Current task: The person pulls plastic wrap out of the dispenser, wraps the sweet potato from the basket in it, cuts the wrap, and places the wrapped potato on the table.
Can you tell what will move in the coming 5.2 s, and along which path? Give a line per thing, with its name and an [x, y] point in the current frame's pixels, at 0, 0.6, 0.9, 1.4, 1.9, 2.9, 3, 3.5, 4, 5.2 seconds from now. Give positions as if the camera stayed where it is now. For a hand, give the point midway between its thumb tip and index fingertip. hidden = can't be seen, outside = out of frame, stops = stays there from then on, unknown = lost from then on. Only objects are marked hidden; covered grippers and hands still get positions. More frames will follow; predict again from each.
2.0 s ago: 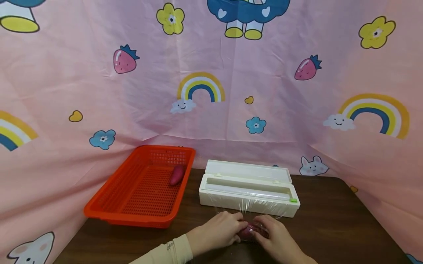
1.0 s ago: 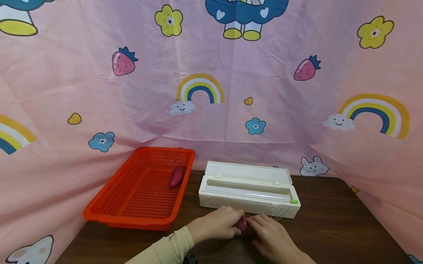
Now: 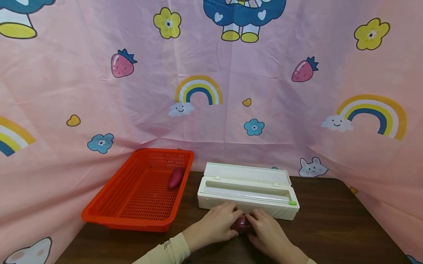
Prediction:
purple sweet potato in plastic wrap: [242, 224] [243, 223] [244, 223] [250, 228] [249, 227] [251, 229] [251, 229] [254, 231] stops
left hand: [232, 225] [231, 225] [233, 225] [239, 230] [211, 200] [204, 200] stops
right hand: [241, 226] [241, 222] [243, 224] [247, 229] [247, 229] [248, 229] [250, 227] [286, 206] stops

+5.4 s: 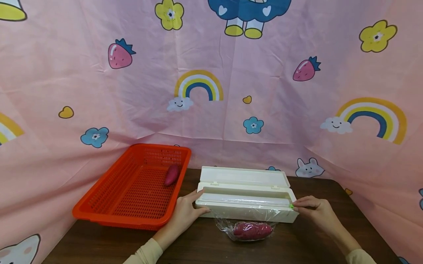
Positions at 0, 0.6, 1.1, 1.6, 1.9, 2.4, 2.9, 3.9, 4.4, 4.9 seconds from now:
green slide cutter: [291, 207] [285, 206] [283, 206] [282, 206] [281, 206] [279, 206] [277, 206] [275, 205] stops
right hand: [286, 207] [280, 206] [277, 206] [276, 207] [276, 206] [274, 206] [271, 206] [269, 206] stops

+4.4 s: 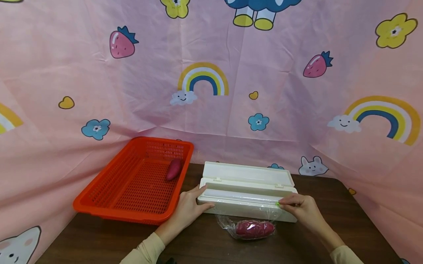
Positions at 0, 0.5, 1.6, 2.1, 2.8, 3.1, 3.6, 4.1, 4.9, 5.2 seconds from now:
green slide cutter: [278, 204] [277, 204] [259, 200] [258, 200] [256, 200] [254, 200] [253, 199] [253, 199] stops
right hand: [272, 204] [271, 204] [253, 201] [252, 202] [250, 201] [248, 201] [247, 200] [246, 199] stops

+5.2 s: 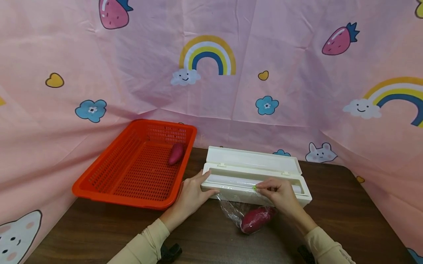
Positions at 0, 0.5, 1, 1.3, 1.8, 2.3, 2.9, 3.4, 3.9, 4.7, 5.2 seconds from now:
green slide cutter: [255, 188] [254, 188] [253, 187] [250, 186] [247, 186] [244, 186] [242, 186] [239, 185] [232, 185] [229, 184] [228, 184]
right hand: [249, 188] [247, 188] [246, 188] [244, 187] [241, 187] [238, 186] [236, 187] [233, 186] [227, 185] [223, 185] [222, 185]

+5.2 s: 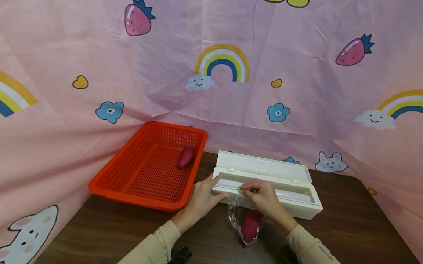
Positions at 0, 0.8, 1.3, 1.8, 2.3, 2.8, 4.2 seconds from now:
green slide cutter: [239, 189] [238, 188] [236, 188] [234, 188] [228, 187] [227, 186] [221, 186]
right hand: [232, 189] [231, 189] [230, 189] [228, 189] [222, 187] [220, 187] [215, 186]

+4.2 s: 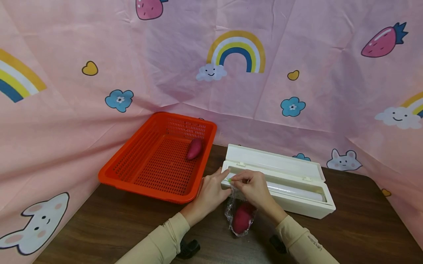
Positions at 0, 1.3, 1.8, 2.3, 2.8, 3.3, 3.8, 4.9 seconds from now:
white plastic wrap dispenser: [276, 182] [278, 183] [277, 182] [278, 181] [278, 183] [279, 184] [279, 184] [286, 188]
left hand: [224, 177] [226, 178] [226, 178] [225, 177] [226, 177] [227, 178] [227, 179] [235, 198]
right hand: [224, 181] [228, 182] [228, 181] [222, 181] [220, 181] [228, 183] [250, 212] [239, 224]

